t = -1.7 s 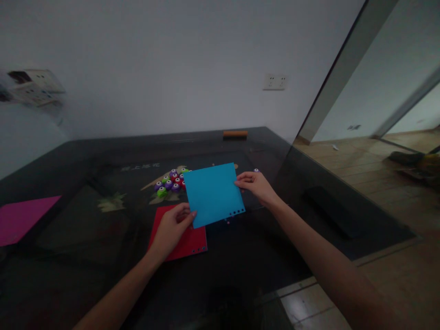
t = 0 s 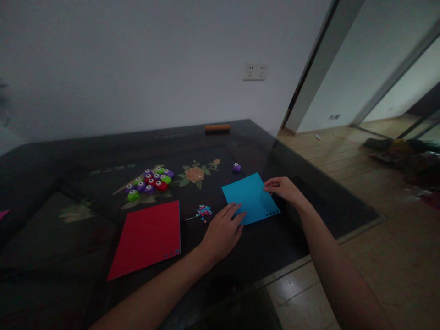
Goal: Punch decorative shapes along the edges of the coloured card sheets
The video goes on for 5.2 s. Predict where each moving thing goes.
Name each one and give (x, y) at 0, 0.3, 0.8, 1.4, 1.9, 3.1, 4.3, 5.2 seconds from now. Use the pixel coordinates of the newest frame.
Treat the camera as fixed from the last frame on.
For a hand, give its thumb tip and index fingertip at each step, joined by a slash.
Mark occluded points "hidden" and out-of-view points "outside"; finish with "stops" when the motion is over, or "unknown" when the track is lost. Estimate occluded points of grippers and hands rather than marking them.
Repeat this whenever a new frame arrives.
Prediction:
left hand: (241, 226)/(248, 215) (242, 226)/(248, 216) (241, 226)/(248, 217) (240, 225)/(246, 217) (239, 225)/(246, 216) (126, 210)/(135, 205) (149, 226)/(148, 207) (140, 221)/(138, 220)
right hand: (263, 190)/(264, 188) (265, 188)/(263, 183) (260, 191)/(257, 182) (260, 191)/(257, 182) (260, 190)/(258, 181) (262, 175)/(261, 174) (165, 219)/(169, 202) (166, 219)/(170, 203)

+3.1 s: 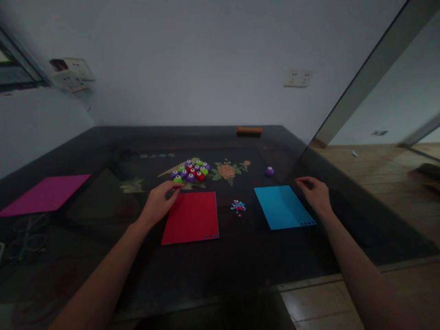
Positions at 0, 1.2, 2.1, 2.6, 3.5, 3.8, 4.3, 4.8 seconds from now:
red card sheet: (193, 216) (193, 216) (192, 214) (189, 207) (210, 190) (215, 192) (228, 178) (247, 172)
left hand: (178, 190)/(183, 187) (191, 208)/(190, 192) (187, 202)/(183, 201) (185, 197)/(182, 200) (198, 202)/(190, 213) (201, 202)/(194, 214) (169, 176)/(171, 177) (171, 175)/(170, 168)
right hand: (299, 182)/(296, 181) (204, 205)/(207, 191) (205, 206)/(210, 192) (208, 192)/(211, 187) (222, 200)/(223, 202) (225, 208)/(226, 204) (234, 194)/(233, 189) (249, 187)/(248, 181)

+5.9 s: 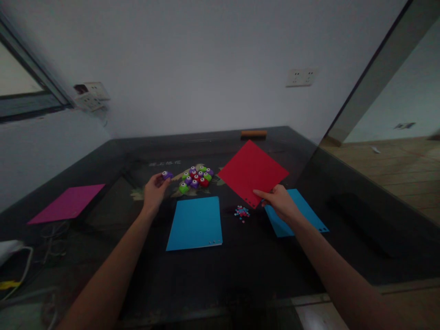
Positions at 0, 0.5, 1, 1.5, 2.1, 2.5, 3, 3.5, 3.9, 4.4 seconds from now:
red card sheet: (253, 173) (253, 172) (254, 174) (254, 172) (251, 173) (247, 174) (243, 178) stops
small purple craft punch: (167, 175) (210, 185) (231, 201) (230, 203) (234, 207) stops
left hand: (171, 179)/(166, 173) (212, 193)/(212, 181) (233, 199)/(231, 196) (234, 206)/(232, 199) (239, 212)/(235, 204) (239, 212)/(235, 205) (239, 212)/(237, 206) stops
right hand: (252, 191)/(254, 187) (253, 190)/(253, 186) (253, 189)/(254, 187) (251, 191)/(252, 191) (248, 194)/(250, 192) (248, 195)/(249, 191) (246, 198)/(247, 191) (246, 199)/(245, 193) (245, 201)/(244, 197) (242, 203)/(242, 195)

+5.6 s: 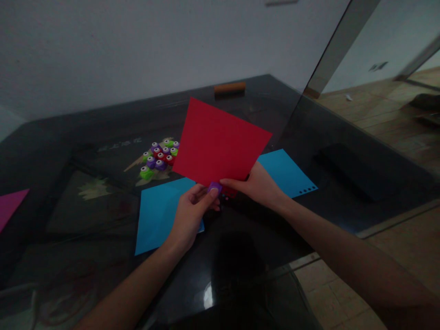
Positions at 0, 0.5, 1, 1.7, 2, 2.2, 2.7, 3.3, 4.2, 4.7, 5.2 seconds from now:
right hand: (221, 180)/(220, 169) (221, 180)/(221, 169) (220, 178)/(221, 168) (221, 179)/(221, 168) (221, 179)/(221, 167) (221, 179)/(220, 167) (221, 180)/(221, 163) (220, 180)/(220, 160) (221, 179)/(220, 165) stops

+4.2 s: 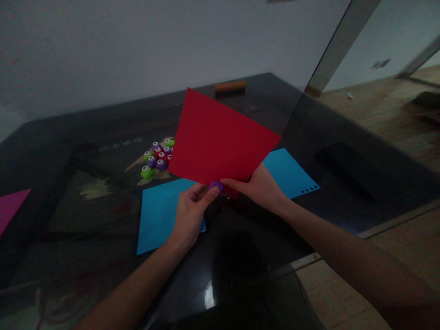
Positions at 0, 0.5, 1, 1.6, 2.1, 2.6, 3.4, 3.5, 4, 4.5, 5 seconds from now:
red card sheet: (219, 143) (220, 144) (222, 142) (232, 129) (234, 127) (235, 126) (227, 132) (227, 130) (231, 131) (252, 119) (299, 107)
left hand: (219, 188)/(219, 182) (219, 187)/(221, 182) (222, 187)/(220, 185) (228, 199)/(221, 177) (220, 201)/(221, 177) (216, 201)/(224, 179) (217, 197)/(218, 181) (220, 197)/(217, 181) (220, 193)/(214, 174) (215, 189)/(216, 175) (224, 187)/(226, 177)
right hand: (223, 179)/(221, 165) (223, 178)/(223, 164) (224, 176)/(224, 165) (231, 167)/(232, 151) (231, 166)/(232, 151) (232, 165)/(232, 148) (234, 159)/(233, 162) (235, 156)/(232, 162) (237, 154)/(235, 156) (262, 141)/(255, 146) (303, 128)/(300, 123)

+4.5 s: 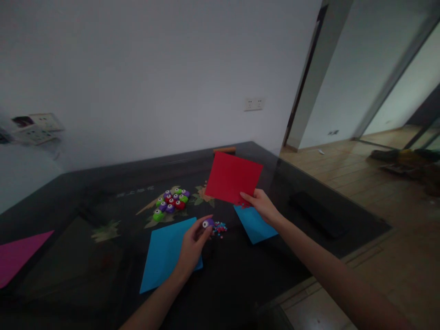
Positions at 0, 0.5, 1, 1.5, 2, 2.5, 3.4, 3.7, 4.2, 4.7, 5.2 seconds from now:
red card sheet: (234, 180) (262, 172) (263, 170) (265, 168) (254, 175) (236, 190) (240, 194) (247, 195) (261, 207) (263, 215) (262, 217)
small purple craft punch: (208, 224) (218, 221) (234, 190) (236, 184) hidden hidden hidden hidden (235, 184) stops
left hand: (211, 225)/(212, 216) (217, 225)/(219, 217) (237, 192)/(236, 189) (236, 185)/(236, 182) (227, 181)/(229, 181) (219, 197)/(217, 197) (222, 199)/(220, 199) (230, 201)/(225, 197) (247, 213)/(246, 212) (249, 223)/(249, 221) (247, 224)/(248, 224)
right hand: (240, 192)/(237, 195) (266, 184)/(266, 180) (269, 182)/(268, 179) (271, 180)/(270, 178) (264, 185)/(261, 183) (249, 199)/(244, 195) (258, 189)/(258, 188) (263, 188)/(264, 186) (274, 199)/(270, 190) (273, 206)/(269, 199) (273, 207)/(269, 200)

